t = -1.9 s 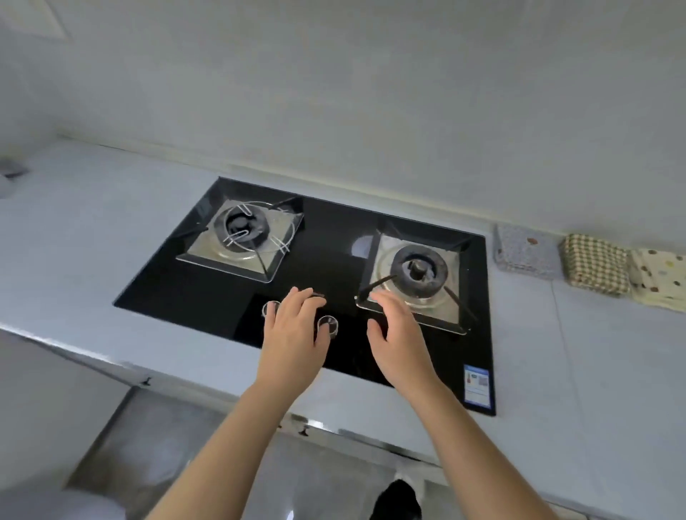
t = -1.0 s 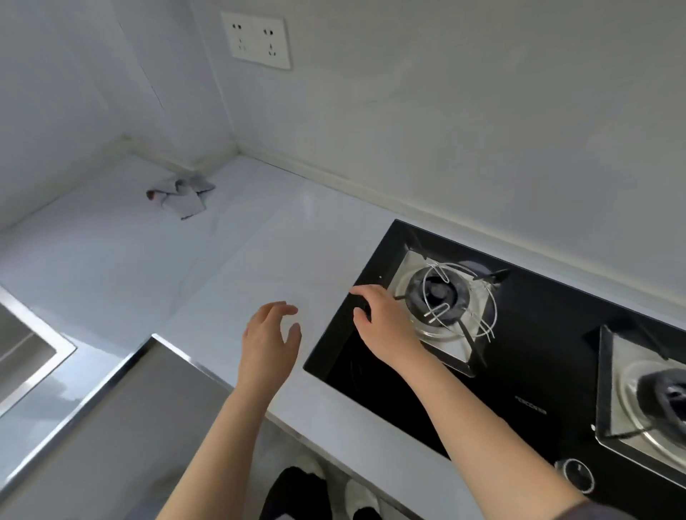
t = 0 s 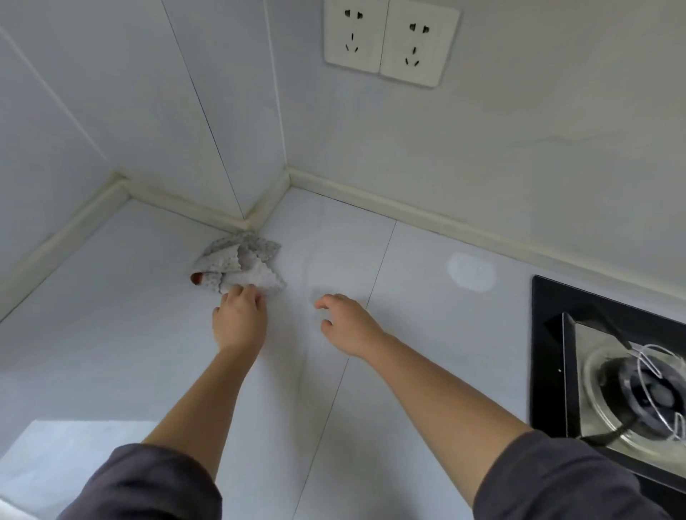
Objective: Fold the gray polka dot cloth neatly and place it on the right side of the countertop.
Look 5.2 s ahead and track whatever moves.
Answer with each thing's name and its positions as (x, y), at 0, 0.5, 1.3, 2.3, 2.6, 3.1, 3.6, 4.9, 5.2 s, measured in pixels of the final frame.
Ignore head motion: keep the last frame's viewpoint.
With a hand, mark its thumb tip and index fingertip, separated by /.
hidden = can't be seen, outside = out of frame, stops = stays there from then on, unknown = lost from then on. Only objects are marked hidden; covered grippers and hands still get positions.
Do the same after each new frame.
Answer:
gray polka dot cloth: (238, 264) (328, 304) (418, 323) (475, 272) (417, 337) (418, 360) (411, 345) (410, 368) (414, 378)
left hand: (253, 301)/(250, 308) (313, 293)/(320, 299) (381, 297)/(387, 306) (386, 251)/(397, 252) (356, 369)/(359, 371) (359, 340)/(347, 355) (360, 301)/(352, 305) (389, 331)/(373, 327) (382, 371)/(363, 371)
right hand: (327, 318)/(317, 302) (333, 293)/(321, 278) (439, 289)/(437, 298) (573, 282)/(571, 286) (492, 408)/(494, 414) (498, 381)/(503, 397) (483, 336)/(481, 343) (469, 365)/(471, 338) (465, 421)/(456, 395)

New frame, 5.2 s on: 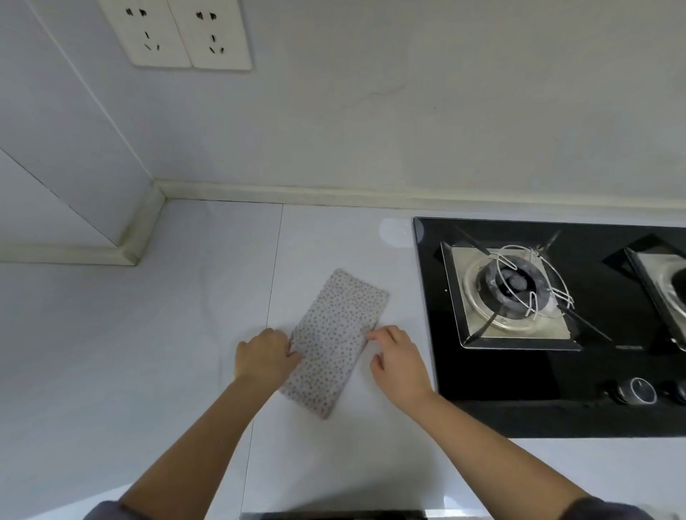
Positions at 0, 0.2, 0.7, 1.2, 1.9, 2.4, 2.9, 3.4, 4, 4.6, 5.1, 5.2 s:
gray polka dot cloth: (334, 341) (331, 345) (338, 336) (342, 340) (345, 327) (344, 322) (343, 317) (363, 320) (598, 379) outside outside outside
left hand: (298, 345)/(281, 352) (297, 354)/(290, 356) (292, 357)/(303, 333) (293, 369)/(313, 351) (313, 340)/(302, 364) (309, 308)/(305, 317) (333, 352)/(337, 335) (344, 324)/(350, 319) (587, 340)/(584, 341) outside outside outside
right hand: (381, 360)/(369, 342) (376, 383)/(354, 342) (355, 375)/(339, 351) (361, 378)/(343, 357) (370, 349)/(364, 358) (380, 321)/(379, 330) (384, 352)/(364, 324) (382, 323)/(382, 320) (640, 340)/(643, 367) outside outside outside

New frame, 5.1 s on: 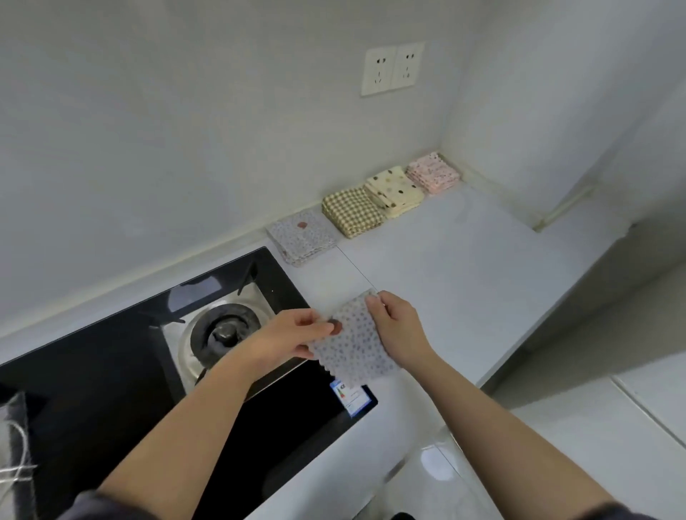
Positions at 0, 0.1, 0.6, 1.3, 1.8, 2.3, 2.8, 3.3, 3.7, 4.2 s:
gray polka dot cloth: (355, 342) (356, 311) (313, 239) (301, 233) (305, 225) (306, 226) (328, 216) stops
stack of green checkered cloths: (354, 211) (354, 211) (354, 211) (354, 211) (354, 211) (354, 211) (359, 208) (365, 198) stops
left hand: (332, 327)/(331, 335) (328, 302)/(331, 302) (275, 227)/(285, 240) (271, 213)/(267, 219) (319, 223)/(297, 210) (325, 221)/(299, 214) (351, 209)/(321, 207) (386, 204)/(362, 194) (390, 209)/(365, 189) (378, 210)/(353, 200)
right hand: (369, 295)/(381, 318) (372, 272)/(383, 293) (323, 212)/(327, 226) (309, 206)/(313, 214) (389, 185)/(384, 175) (422, 173)/(421, 164) (399, 183)/(404, 173) (395, 192)/(387, 179) (392, 198)/(379, 184) (395, 194)/(388, 182)

